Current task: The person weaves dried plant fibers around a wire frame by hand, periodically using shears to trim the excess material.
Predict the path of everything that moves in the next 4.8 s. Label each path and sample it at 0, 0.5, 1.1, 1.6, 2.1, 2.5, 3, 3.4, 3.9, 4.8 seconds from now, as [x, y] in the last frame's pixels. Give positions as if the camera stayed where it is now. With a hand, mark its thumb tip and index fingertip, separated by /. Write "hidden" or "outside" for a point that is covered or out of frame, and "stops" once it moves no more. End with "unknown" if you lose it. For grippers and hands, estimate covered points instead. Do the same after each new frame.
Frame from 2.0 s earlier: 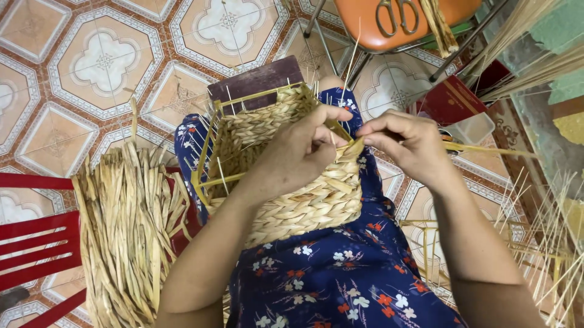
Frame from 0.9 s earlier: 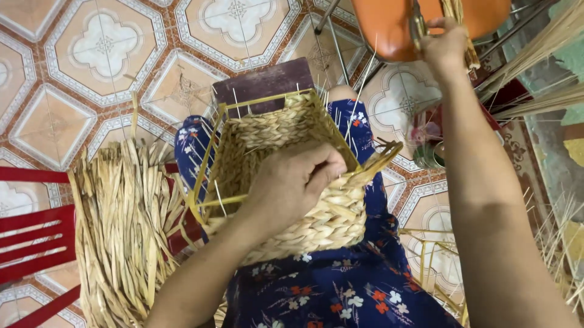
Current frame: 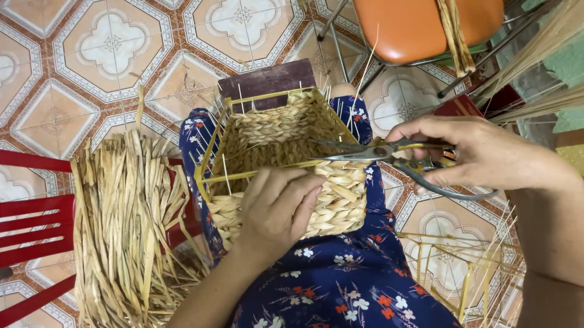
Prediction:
metal shears: [401, 157] [412, 156] [408, 153] [359, 217] [356, 220] [348, 218] [341, 209] [461, 77] [428, 20] [429, 28]
left hand: [319, 189]/[317, 178] [327, 191]/[336, 167] [325, 190]/[331, 166] [325, 151]/[341, 147] [341, 154]/[347, 154] [344, 158]/[347, 160] [345, 158]/[345, 158] [347, 158]/[348, 148] [342, 157]/[357, 128] [370, 155]/[369, 133]
right hand: [423, 185]/[391, 136] [436, 182]/[402, 140] [428, 176]/[401, 141] [375, 222]/[363, 190] [379, 226]/[353, 201] [369, 220]/[350, 198] [362, 216]/[344, 190] [428, 95]/[447, 68] [424, 44]/[443, 13] [377, 155]/[369, 144]

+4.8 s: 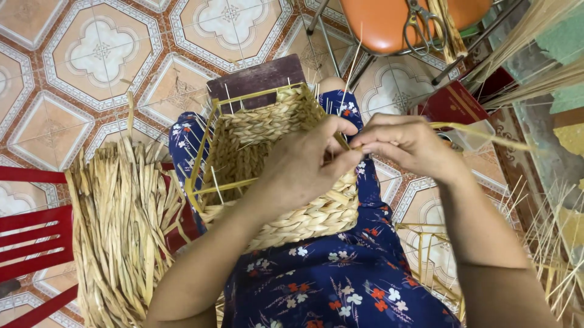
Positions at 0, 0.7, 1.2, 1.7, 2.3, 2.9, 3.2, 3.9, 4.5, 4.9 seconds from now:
woven basket with wire frame: [274, 167] [258, 158] [284, 139] [269, 144] [275, 142] [277, 140] [273, 143] [274, 144] [277, 142] [277, 140]
left hand: [355, 156]/[352, 133] [228, 131]/[201, 105] [194, 148]/[191, 132] [196, 152]/[189, 142] [198, 143]/[194, 135] [199, 140]/[200, 132] [201, 148]/[200, 134] [209, 139]/[205, 139] [202, 142]/[199, 132] [212, 137]/[210, 134]
right hand: [363, 153]/[355, 143] [370, 118]/[370, 104] [362, 136]/[362, 130] [293, 145]/[284, 136] [205, 163]/[208, 161] [258, 146]/[258, 137] [242, 167]/[235, 161] [220, 155]/[221, 154] [275, 137]/[286, 128] [260, 149]/[262, 145]

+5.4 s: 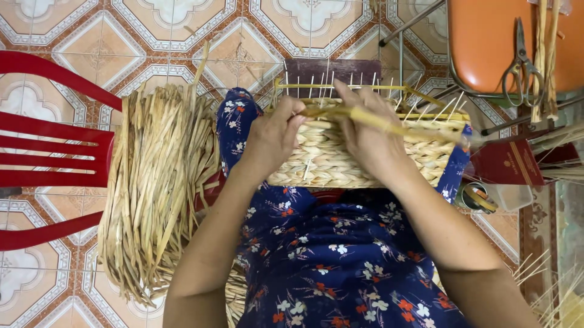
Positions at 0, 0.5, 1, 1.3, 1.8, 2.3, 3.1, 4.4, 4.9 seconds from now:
left hand: [302, 115]/[298, 109] [313, 117]/[310, 119] [319, 120]/[320, 116] [313, 121]/[312, 119] [301, 115]/[300, 96] [319, 129]/[318, 123] [332, 118]/[326, 117] [331, 121]/[330, 109] [343, 123]/[335, 117]
right hand: [337, 113]/[335, 90] [338, 123]/[332, 114] [361, 138]/[376, 136] [362, 144]/[383, 145] [382, 149]/[389, 143] [372, 141]/[378, 138] [340, 137]/[340, 128] [374, 164]/[384, 151] [378, 143]/[378, 128]

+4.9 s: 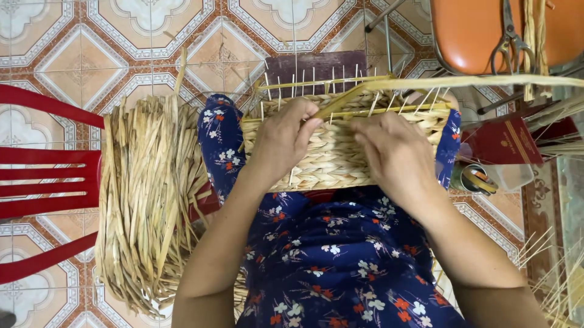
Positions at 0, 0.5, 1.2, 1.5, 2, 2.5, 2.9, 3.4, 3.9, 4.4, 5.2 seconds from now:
woven basket with wire frame: [345, 137] [344, 138] [343, 138] [342, 138] [343, 138] [342, 138] [342, 139] [341, 140] stops
left hand: [322, 120]/[313, 114] [323, 117]/[319, 113] [311, 114]/[315, 104] [328, 114]/[324, 109] [335, 148]/[332, 139] [331, 148]/[328, 143] [329, 148]/[326, 141] [331, 147]/[323, 140] [327, 145]/[322, 135] [319, 125]/[318, 92] [343, 117]/[347, 111]
right hand: [358, 137]/[356, 122] [328, 135]/[327, 124] [378, 139]/[388, 125] [383, 162]/[385, 151] [368, 121]/[366, 116] [349, 133]/[346, 127] [336, 129]/[337, 127] [344, 117]/[334, 109] [339, 120]/[335, 127] [366, 116]/[355, 115] [374, 116]/[361, 116]

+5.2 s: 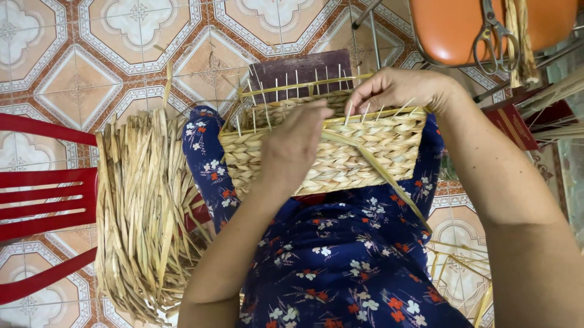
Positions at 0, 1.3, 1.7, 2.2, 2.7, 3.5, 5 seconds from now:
left hand: [324, 118]/[328, 111] [326, 115]/[319, 117] [350, 163]/[357, 152] [330, 138]/[336, 132] [330, 117]/[324, 115] [345, 117]/[343, 116] [364, 116]/[362, 118]
right hand: [360, 113]/[347, 114] [394, 34]/[390, 40] [347, 150]/[342, 126] [380, 175]/[370, 171] [347, 122]/[347, 112] [397, 132]/[406, 121] [392, 123]/[404, 116]

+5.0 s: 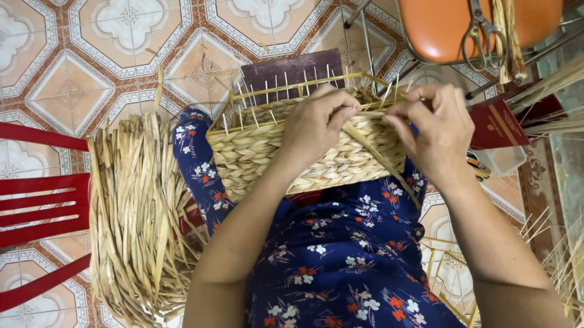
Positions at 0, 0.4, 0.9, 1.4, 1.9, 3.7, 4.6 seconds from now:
woven basket with wire frame: [310, 139] [309, 139] [313, 137] [331, 135] [330, 136] [309, 143] [306, 141]
left hand: [356, 112]/[355, 114] [339, 106]/[340, 104] [269, 131]/[272, 112] [134, 199]/[132, 193] [127, 187]/[127, 184] [348, 121]/[343, 111] [340, 122]/[334, 118]
right hand: [384, 119]/[396, 111] [385, 110]/[403, 108] [404, 102]/[417, 104] [419, 102]/[427, 107] [417, 105]/[426, 109] [504, 152]/[522, 143] [352, 127]/[362, 115]

